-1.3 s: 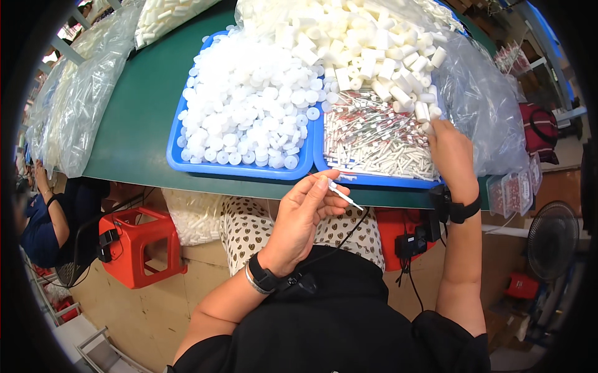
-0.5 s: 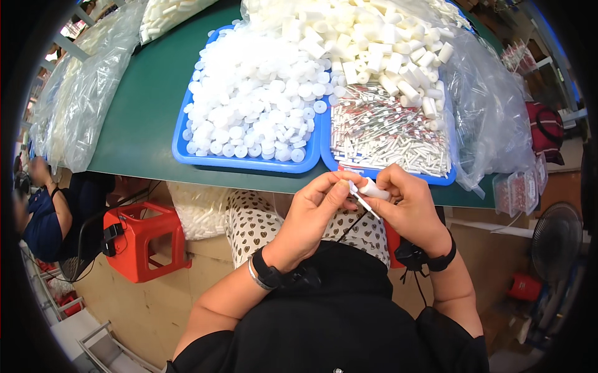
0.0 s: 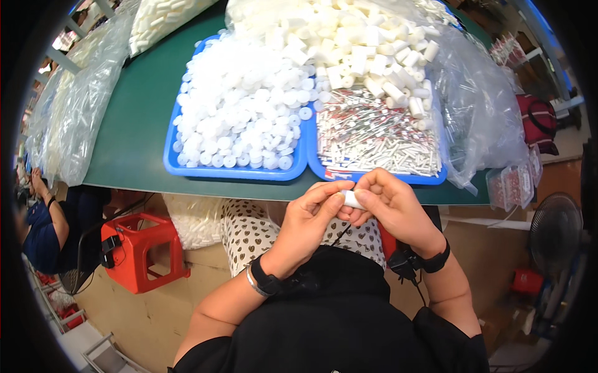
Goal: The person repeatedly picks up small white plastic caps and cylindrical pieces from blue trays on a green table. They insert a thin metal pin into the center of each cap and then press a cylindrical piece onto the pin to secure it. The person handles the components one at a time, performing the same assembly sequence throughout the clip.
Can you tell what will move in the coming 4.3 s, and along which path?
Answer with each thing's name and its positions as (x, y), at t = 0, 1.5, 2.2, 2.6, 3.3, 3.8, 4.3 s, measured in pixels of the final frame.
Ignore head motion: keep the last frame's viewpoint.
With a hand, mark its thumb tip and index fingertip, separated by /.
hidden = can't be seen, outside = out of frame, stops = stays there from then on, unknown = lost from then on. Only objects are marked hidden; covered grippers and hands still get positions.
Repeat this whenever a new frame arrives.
thin wired pin with white cap: (344, 197) (322, 196) (319, 199) (333, 211) (328, 215) (326, 202) (321, 198)
white foam cylinder: (354, 199) (339, 198) (334, 199) (344, 210) (337, 215) (338, 205) (331, 203)
clear plastic tube: hidden (371, 203) (354, 199) (352, 211) (344, 217) (346, 209) (337, 207)
left hand: (339, 198)/(348, 185) (333, 186)/(343, 190) (336, 200)/(339, 190) (353, 222)/(361, 193) (358, 222)/(359, 189) (318, 191)/(345, 179) (303, 186)/(336, 173)
right hand: (355, 195)/(358, 192) (370, 217)/(371, 198) (349, 211)/(352, 196) (344, 216)/(340, 199) (339, 218)/(335, 205) (333, 213)/(336, 197) (324, 210)/(328, 192)

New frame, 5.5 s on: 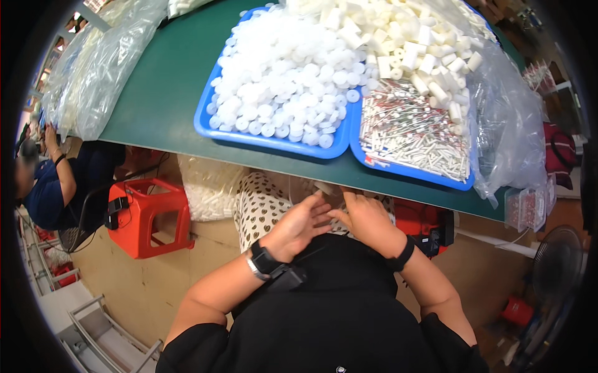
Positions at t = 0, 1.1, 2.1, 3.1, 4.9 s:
translucent white round cap: hidden (356, 138) (370, 169) (360, 169) (371, 169)
thin white pin with wires: hidden (444, 155) (394, 181) (373, 181) (380, 176)
left hand: (319, 190)/(333, 200) (350, 131)/(351, 131) (361, 163)/(371, 158) (350, 163)/(364, 163) (367, 170)/(375, 154)
right hand: (335, 212)/(344, 191) (436, 158)/(433, 148) (385, 182)/(388, 174) (392, 178)/(391, 170) (390, 176)/(383, 185)

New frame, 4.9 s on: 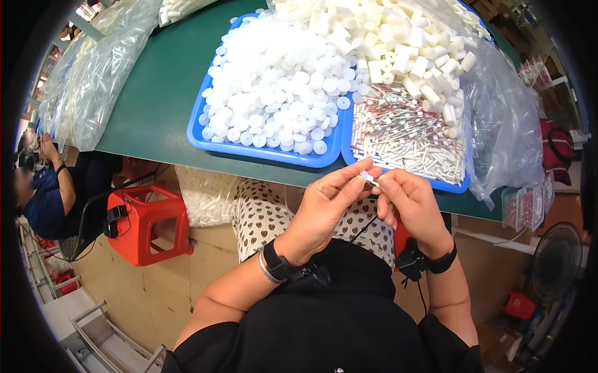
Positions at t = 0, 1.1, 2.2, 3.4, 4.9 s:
translucent white round cap: (363, 175) (386, 186) (364, 188) (346, 187) (351, 207)
thin white pin with wires: (373, 182) (389, 202) (383, 217) (382, 199) hidden
white foam cylinder: hidden (406, 188) (371, 204) (365, 194) (357, 208)
clear plastic tube: hidden hidden hidden (390, 204) (363, 211)
left hand: (359, 177)/(367, 160) (384, 185)/(398, 174) (357, 186)/(369, 181) (360, 174)/(373, 187) (350, 185)/(377, 182)
right hand: (383, 182)/(376, 191) (414, 180)/(400, 169) (381, 201)/(377, 196) (391, 215)/(397, 196) (356, 208)/(358, 197)

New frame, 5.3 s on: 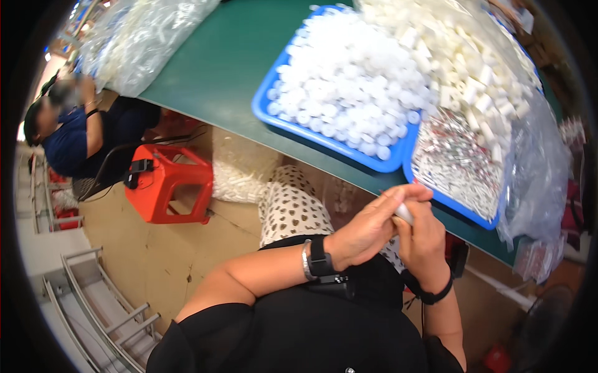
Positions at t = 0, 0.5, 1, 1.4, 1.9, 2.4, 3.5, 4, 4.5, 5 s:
translucent white round cap: (398, 207) (387, 197) (385, 200) (366, 213) hidden hidden hidden hidden hidden hidden
white foam cylinder: (404, 214) (393, 207) (389, 211) (368, 218) hidden hidden hidden hidden hidden hidden
clear plastic tube: (409, 220) (398, 215) (395, 228) hidden hidden hidden hidden hidden hidden hidden
thin white pin with wires: hidden hidden hidden hidden hidden hidden (455, 195) (441, 204) (423, 199) (417, 201)
left hand: (398, 188)/(423, 191) (379, 181)/(412, 185) (379, 181)/(407, 190) (363, 200)/(381, 212) (391, 184)/(396, 177) (388, 140)/(396, 133) (406, 177)/(421, 187) (410, 184)/(421, 187) (409, 191)/(418, 194) (399, 179)/(408, 180)
right hand: (398, 218)/(405, 202) (386, 211)/(395, 198) (398, 207)/(379, 216) (363, 223)/(374, 215) (451, 182)/(454, 176) (457, 183)/(456, 177) (452, 195)/(447, 191) (433, 203)/(436, 195) (424, 209)/(426, 205) (462, 193)/(467, 193)

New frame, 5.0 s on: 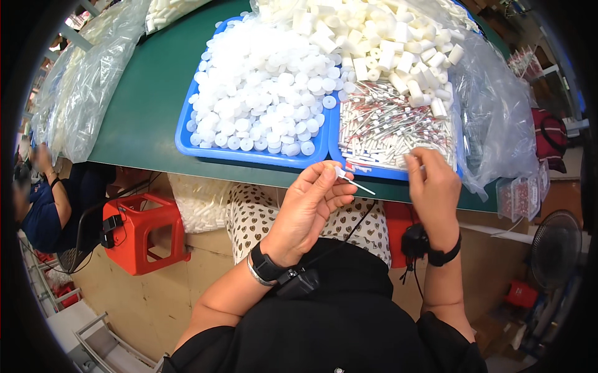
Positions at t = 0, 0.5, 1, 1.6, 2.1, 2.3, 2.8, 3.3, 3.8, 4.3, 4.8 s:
translucent white round cap: (339, 173) (338, 170) (332, 164) (349, 173) (340, 170) (346, 176) (336, 168) (349, 186) (354, 196) (360, 194) (351, 174)
thin white pin with wires: (356, 185) (357, 182) (354, 172) (360, 180) (357, 180) (362, 189) (352, 180) (359, 206) (358, 218) (366, 207) (382, 201)
small white sleeve: hidden hidden (380, 179) (364, 181) (360, 182) (365, 191) (354, 182) (361, 210) (358, 220) hidden hidden
white foam cylinder: hidden hidden hidden hidden hidden hidden (450, 108) (372, 195) (362, 211) (366, 208) (369, 190)
left hand: (328, 170)/(341, 166) (328, 166)/(343, 160) (320, 161)/(332, 152) (336, 170)/(349, 158) (331, 170)/(345, 160) (335, 171)/(351, 165) (324, 163)/(342, 158) (338, 179)/(357, 180) (347, 185)/(362, 188) (355, 197)/(365, 181) (371, 174)/(370, 178)
right hand: (407, 161)/(413, 158) (413, 148)/(418, 148) (386, 182)/(382, 175) (375, 185)/(371, 178) (427, 125)/(427, 121) (440, 112)/(445, 102) (446, 122)/(451, 111) (375, 203)/(366, 194) (365, 212)/(365, 205) (377, 205)/(373, 200) (462, 132)/(467, 129)

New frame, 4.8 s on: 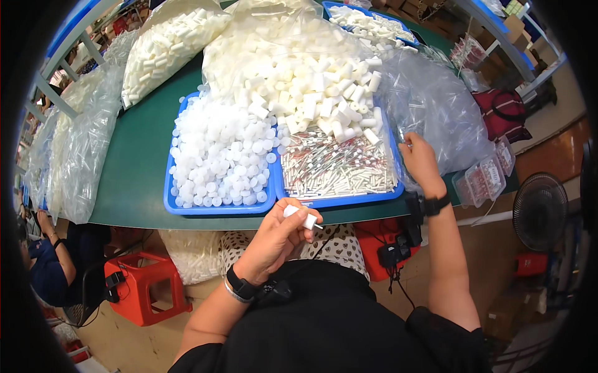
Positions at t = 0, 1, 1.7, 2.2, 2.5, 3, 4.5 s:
translucent white round cap: (288, 211) (278, 207) (278, 219) (287, 224) (285, 230) (278, 221) hidden
thin white pin with wires: (317, 226) (311, 212) hidden hidden hidden hidden hidden
white foam cylinder: (305, 219) (295, 210) (291, 218) (298, 222) (290, 230) (287, 224) hidden
clear plastic tube: hidden (326, 212) (309, 220) (306, 223) (296, 230) (295, 228) hidden
left hand: (302, 208)/(305, 210) (290, 197)/(300, 202) (299, 218)/(299, 206) (281, 211)/(302, 195) (279, 213)/(298, 197) (263, 210)/(295, 197) (264, 182)/(261, 170)
right hand: (398, 145)/(402, 141) (326, 222)/(324, 200) (308, 229)/(304, 213) (292, 229)/(292, 213) (289, 232)/(288, 220) (283, 231)/(283, 218) (309, 180)/(306, 173)

